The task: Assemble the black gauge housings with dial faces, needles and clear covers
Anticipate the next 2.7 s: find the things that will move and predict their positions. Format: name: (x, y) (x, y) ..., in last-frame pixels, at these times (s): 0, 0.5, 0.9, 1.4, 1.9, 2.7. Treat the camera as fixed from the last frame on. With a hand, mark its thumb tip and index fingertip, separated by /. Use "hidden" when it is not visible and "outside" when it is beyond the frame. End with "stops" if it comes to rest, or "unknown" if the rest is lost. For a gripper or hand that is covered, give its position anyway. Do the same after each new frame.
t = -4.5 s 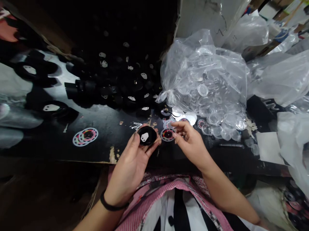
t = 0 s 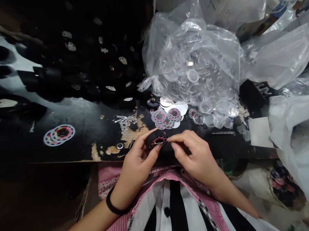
black round gauge housing: (157, 141) (150, 139) (167, 139) stops
round dial face with red and grey ring: (158, 142) (154, 143) (167, 139) stops
small white gauge needle: (158, 143) (164, 140) (167, 138) stops
thin metal rod tool: (223, 133) (223, 133) (228, 132) (209, 138) (184, 146) (206, 131)
left hand: (161, 143)/(158, 132) (155, 143)/(151, 130) (164, 138)/(169, 137) (167, 137)/(172, 137) (165, 135)/(170, 136) (164, 135)/(171, 136)
right hand: (177, 144)/(171, 142) (234, 133)/(232, 127) (232, 127)/(227, 124) (182, 135)/(176, 141) (170, 147)/(173, 154) (218, 131)/(214, 134)

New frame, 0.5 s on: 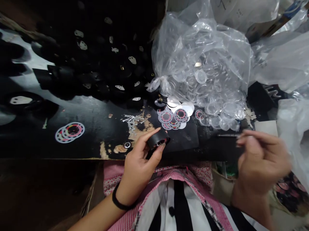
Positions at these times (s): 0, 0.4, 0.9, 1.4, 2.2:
black round gauge housing: (157, 139) (174, 139) stops
round dial face with red and grey ring: (161, 143) (174, 139) stops
thin metal rod tool: (229, 135) (234, 134) (217, 140) (192, 147) (214, 133)
left hand: (162, 144)/(158, 130) (171, 138)/(175, 138) (173, 138)/(178, 138) (172, 136)/(177, 137) (170, 136)/(176, 137)
right hand: (243, 136)/(241, 130) (238, 129)/(233, 126) (191, 136)/(185, 142) (179, 148)/(181, 155) (227, 133)/(222, 137)

